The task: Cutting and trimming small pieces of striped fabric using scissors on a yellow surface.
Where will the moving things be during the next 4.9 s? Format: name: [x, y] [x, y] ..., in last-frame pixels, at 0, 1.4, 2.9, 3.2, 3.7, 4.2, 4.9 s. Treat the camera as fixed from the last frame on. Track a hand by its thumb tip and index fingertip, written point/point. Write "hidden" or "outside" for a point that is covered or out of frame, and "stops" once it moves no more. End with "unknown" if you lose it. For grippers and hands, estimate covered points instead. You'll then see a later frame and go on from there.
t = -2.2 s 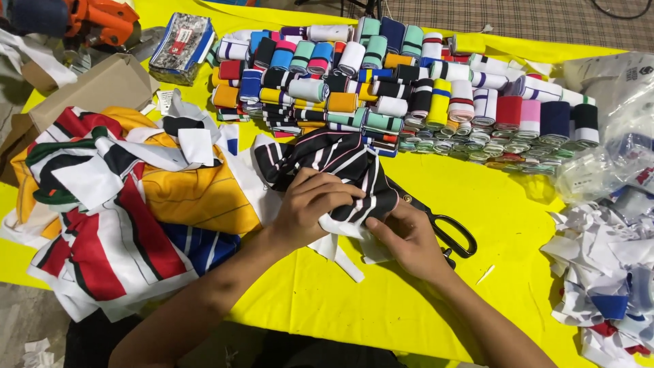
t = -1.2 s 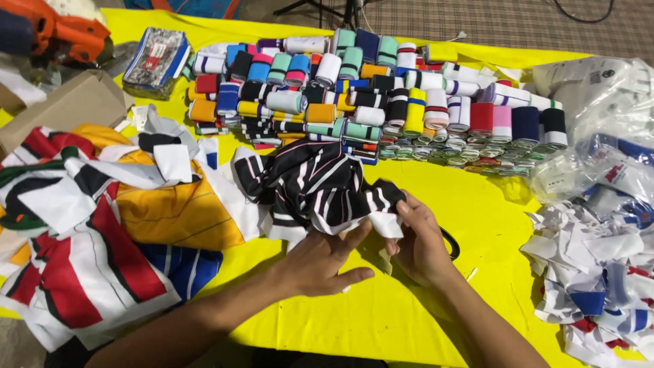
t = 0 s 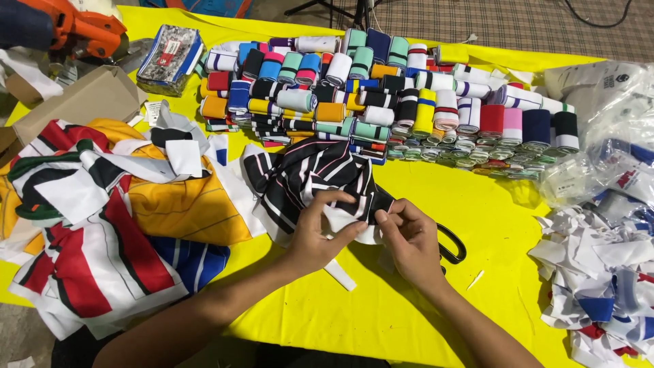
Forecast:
black striped fabric with white edging: [312, 186] [305, 178] [302, 185] [302, 185] [302, 185] [302, 185] [300, 178]
large black scissors: [405, 211] [402, 213] [392, 203] [384, 206] [372, 189] [365, 194] [409, 188]
left hand: [358, 224]/[350, 199] [344, 200]/[350, 187] [371, 246]/[374, 218] [374, 257]/[377, 240] [365, 234]/[376, 226] [367, 243]/[372, 232] [341, 196]/[346, 186]
right hand: [381, 215]/[374, 217] [381, 207]/[388, 199] [401, 201]/[382, 193] [393, 205]/[372, 195] [384, 238]/[375, 233] [366, 267]/[363, 248] [405, 259]/[419, 252]

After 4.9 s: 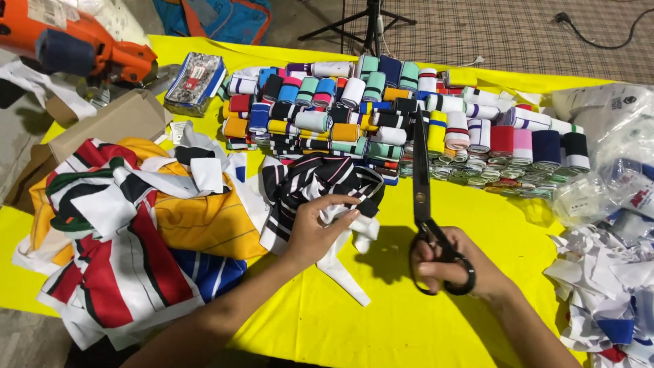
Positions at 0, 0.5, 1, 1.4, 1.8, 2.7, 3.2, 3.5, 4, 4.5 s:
black striped fabric with white edging: [319, 194] [318, 195] [315, 207] [315, 216] [318, 210] [316, 202] [315, 196] stops
large black scissors: [422, 206] [419, 237] [429, 266] [418, 265] [414, 259] [411, 253] [411, 257] [408, 255] [408, 250] [393, 248]
left hand: [355, 213]/[359, 203] [344, 209]/[342, 179] [352, 219]/[348, 184] [358, 226]/[354, 187] [363, 228]/[355, 187] [357, 219]/[331, 174] [358, 221]/[352, 190] [356, 223]/[339, 180] [350, 212]/[322, 179] [353, 218]/[323, 191]
right hand: [418, 275]/[431, 270] [463, 290]/[432, 291] [468, 312]/[459, 314] [454, 311]/[450, 312] [449, 306]/[442, 305] [446, 299]/[441, 302] [446, 302]/[442, 308] [443, 299]/[440, 307] [442, 297]/[432, 300] [427, 301]/[415, 306]

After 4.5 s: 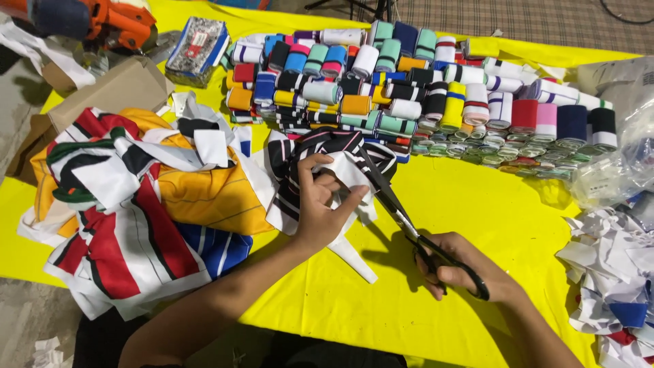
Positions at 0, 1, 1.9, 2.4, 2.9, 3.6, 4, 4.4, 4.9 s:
left hand: [364, 192]/[333, 164] [360, 184]/[328, 151] stops
right hand: [439, 274]/[425, 280] [428, 272]/[414, 279] [421, 273]/[415, 279] [425, 273]/[415, 279] [425, 274]/[418, 279] [422, 270]/[419, 277] [417, 268]/[419, 276] [423, 272]/[421, 275] [423, 270]/[419, 274]

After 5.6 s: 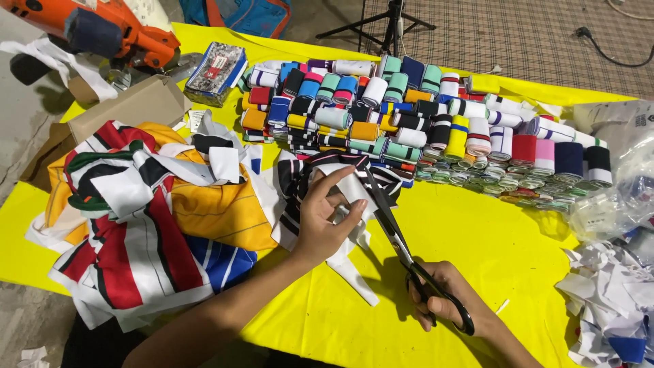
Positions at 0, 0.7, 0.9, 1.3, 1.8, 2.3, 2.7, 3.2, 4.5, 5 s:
right hand: [429, 305]/[416, 305] [421, 303]/[414, 305] [421, 302]/[413, 306] [421, 301]/[414, 307] [417, 303]/[413, 309] [416, 299]/[412, 310] [412, 297]/[412, 307] [416, 301]/[411, 309] [414, 303]/[406, 306] [409, 298]/[403, 308]

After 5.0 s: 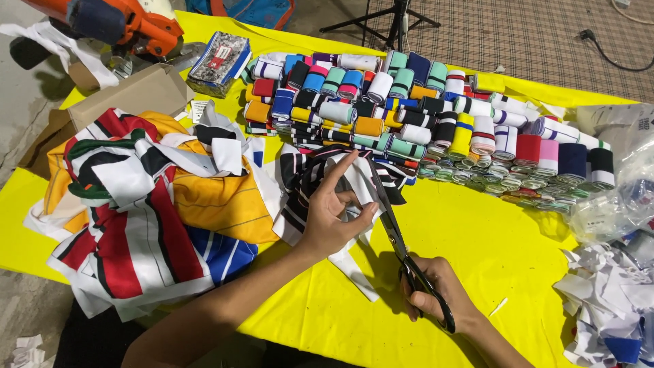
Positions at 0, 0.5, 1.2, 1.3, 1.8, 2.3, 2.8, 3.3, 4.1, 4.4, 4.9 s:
left hand: [375, 210]/[356, 154] [369, 195]/[354, 152] [377, 206]/[376, 189] [377, 205]/[375, 187] [376, 203]/[375, 182] [377, 202]/[373, 177] stops

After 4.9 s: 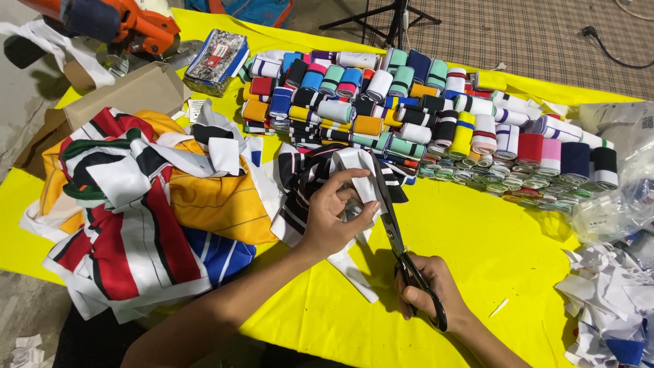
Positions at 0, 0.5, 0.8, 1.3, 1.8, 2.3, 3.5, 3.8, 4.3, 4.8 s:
black striped fabric with white edging: [334, 182] [334, 182] [334, 181] [335, 186] [336, 192] [340, 196] [350, 205] [357, 210] [347, 201] [345, 216]
large black scissors: [393, 233] [392, 233] [392, 233] [389, 239] [436, 213] [446, 214] [486, 223] [518, 213] [508, 214] [476, 209]
left hand: [377, 208]/[370, 175] [377, 209]/[370, 177] [378, 208]/[371, 176] [353, 184]/[338, 151] [396, 261]/[383, 215] [396, 259]/[396, 282] [390, 259]/[406, 264] [381, 295]/[385, 311] [415, 263]/[414, 234] [415, 250]/[404, 247]
right hand: [404, 291]/[400, 295] [398, 285]/[399, 294] [395, 281]/[399, 298] [412, 298]/[405, 304] [421, 256]/[413, 259] [403, 261]/[414, 254] [421, 245]/[439, 250] [445, 238]/[458, 243] [434, 241]/[455, 244] [415, 253]/[434, 250]

